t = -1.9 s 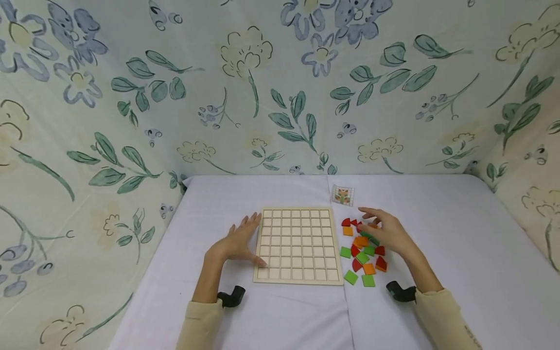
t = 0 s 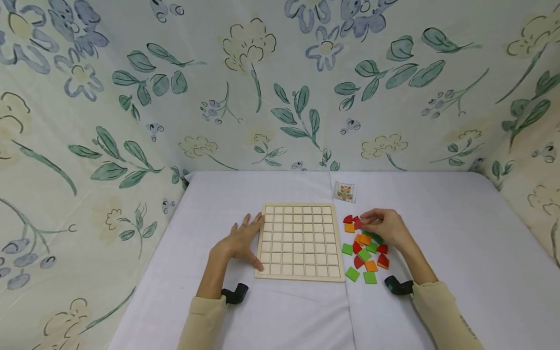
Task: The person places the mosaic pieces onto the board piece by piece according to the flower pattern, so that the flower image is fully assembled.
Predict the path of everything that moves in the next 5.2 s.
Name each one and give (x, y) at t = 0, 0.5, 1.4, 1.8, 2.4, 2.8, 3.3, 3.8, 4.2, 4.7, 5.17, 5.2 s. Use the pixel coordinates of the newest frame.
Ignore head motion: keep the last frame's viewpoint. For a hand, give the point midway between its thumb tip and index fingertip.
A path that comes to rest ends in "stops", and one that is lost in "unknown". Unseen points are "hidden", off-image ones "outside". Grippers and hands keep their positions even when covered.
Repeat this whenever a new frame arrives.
red quarter-circle tile: (358, 225) (354, 222) (355, 222) (355, 222) (356, 223) (356, 224) (354, 227) (351, 229) (352, 228) (344, 220) (332, 218) (330, 218)
right hand: (367, 223) (363, 222) (359, 224) (361, 225) (361, 224) (360, 226) (361, 226) (360, 228) (359, 229) (352, 222) (338, 219) (337, 219)

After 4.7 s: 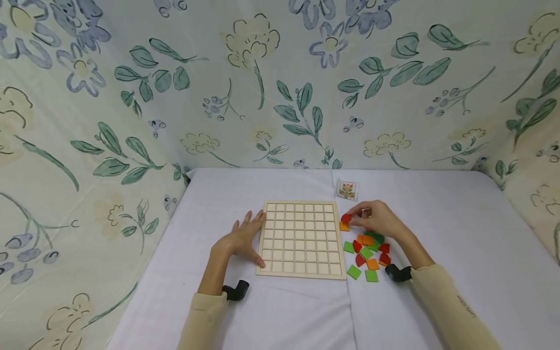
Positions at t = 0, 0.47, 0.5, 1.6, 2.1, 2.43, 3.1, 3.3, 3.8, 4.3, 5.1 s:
red quarter-circle tile: (347, 219) (334, 217) (332, 217) (310, 217) stops
right hand: (354, 221) (340, 218) (339, 218) (316, 217) (316, 216) (315, 216) (315, 217) (315, 217) (339, 214) (367, 228) (386, 244)

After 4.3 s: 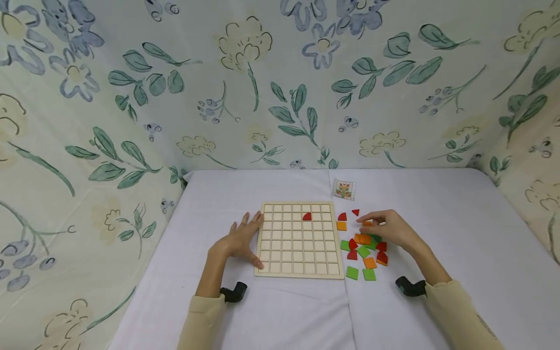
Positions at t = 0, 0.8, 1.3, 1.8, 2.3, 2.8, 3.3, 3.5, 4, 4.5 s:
red triangle tile: (356, 212) (356, 212) (356, 212) (356, 212) (355, 212) (358, 213) (351, 209) (336, 209) (301, 215) (298, 215)
right hand: (363, 227) (382, 242) (376, 225) (367, 215) (361, 213) (364, 215) (357, 211) (341, 211) (305, 217) (302, 217)

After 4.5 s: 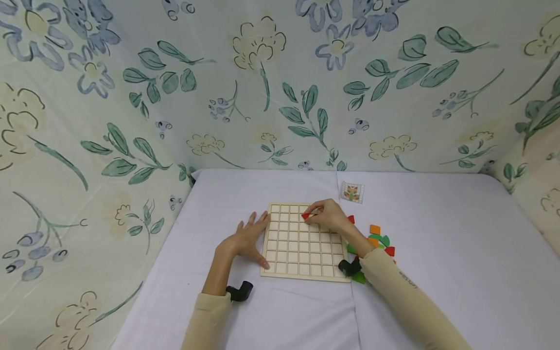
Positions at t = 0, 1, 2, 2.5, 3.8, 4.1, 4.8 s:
right hand: (309, 219) (309, 217) (307, 217) (308, 216) (333, 210) (354, 212) (358, 219)

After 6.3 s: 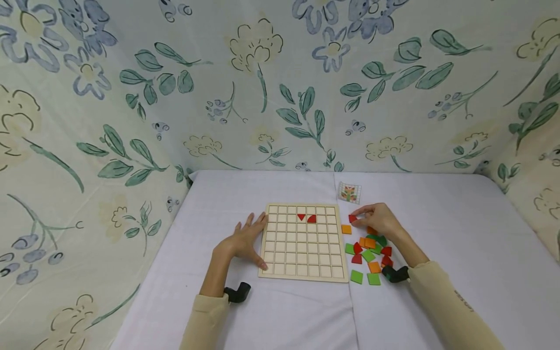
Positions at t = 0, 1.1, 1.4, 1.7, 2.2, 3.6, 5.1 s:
red quarter-circle tile: (353, 219) (294, 218) stops
right hand: (358, 219) (298, 221) (296, 221) (296, 219) (295, 219) (347, 216) (354, 231)

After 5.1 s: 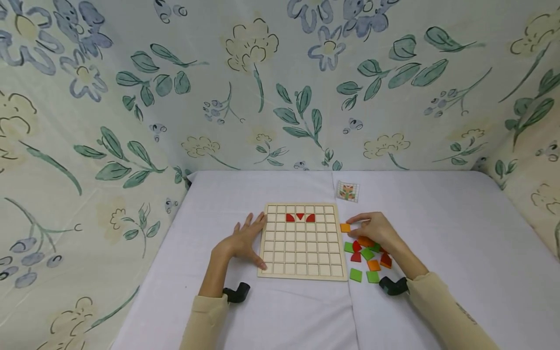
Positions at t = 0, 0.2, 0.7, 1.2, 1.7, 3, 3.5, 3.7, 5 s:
orange square tile: (345, 227) (345, 228) (345, 228) (341, 222) (316, 226) (311, 227) stops
right hand: (353, 229) (354, 229) (353, 228) (349, 224) (322, 228) (316, 228) (339, 219) (354, 222) (374, 242)

